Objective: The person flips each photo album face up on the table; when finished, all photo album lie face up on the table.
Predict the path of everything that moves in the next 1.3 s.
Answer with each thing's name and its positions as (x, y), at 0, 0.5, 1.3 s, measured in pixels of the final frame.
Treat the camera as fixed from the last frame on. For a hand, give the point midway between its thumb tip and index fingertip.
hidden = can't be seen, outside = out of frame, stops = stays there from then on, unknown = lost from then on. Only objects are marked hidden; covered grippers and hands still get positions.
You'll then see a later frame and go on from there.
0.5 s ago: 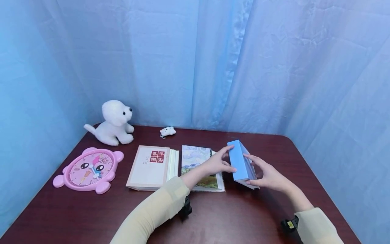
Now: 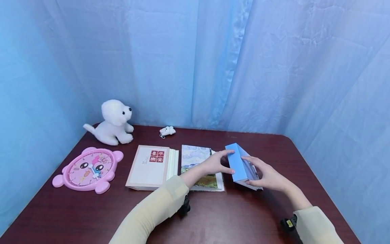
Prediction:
left hand: (237, 160) (235, 165) (234, 169)

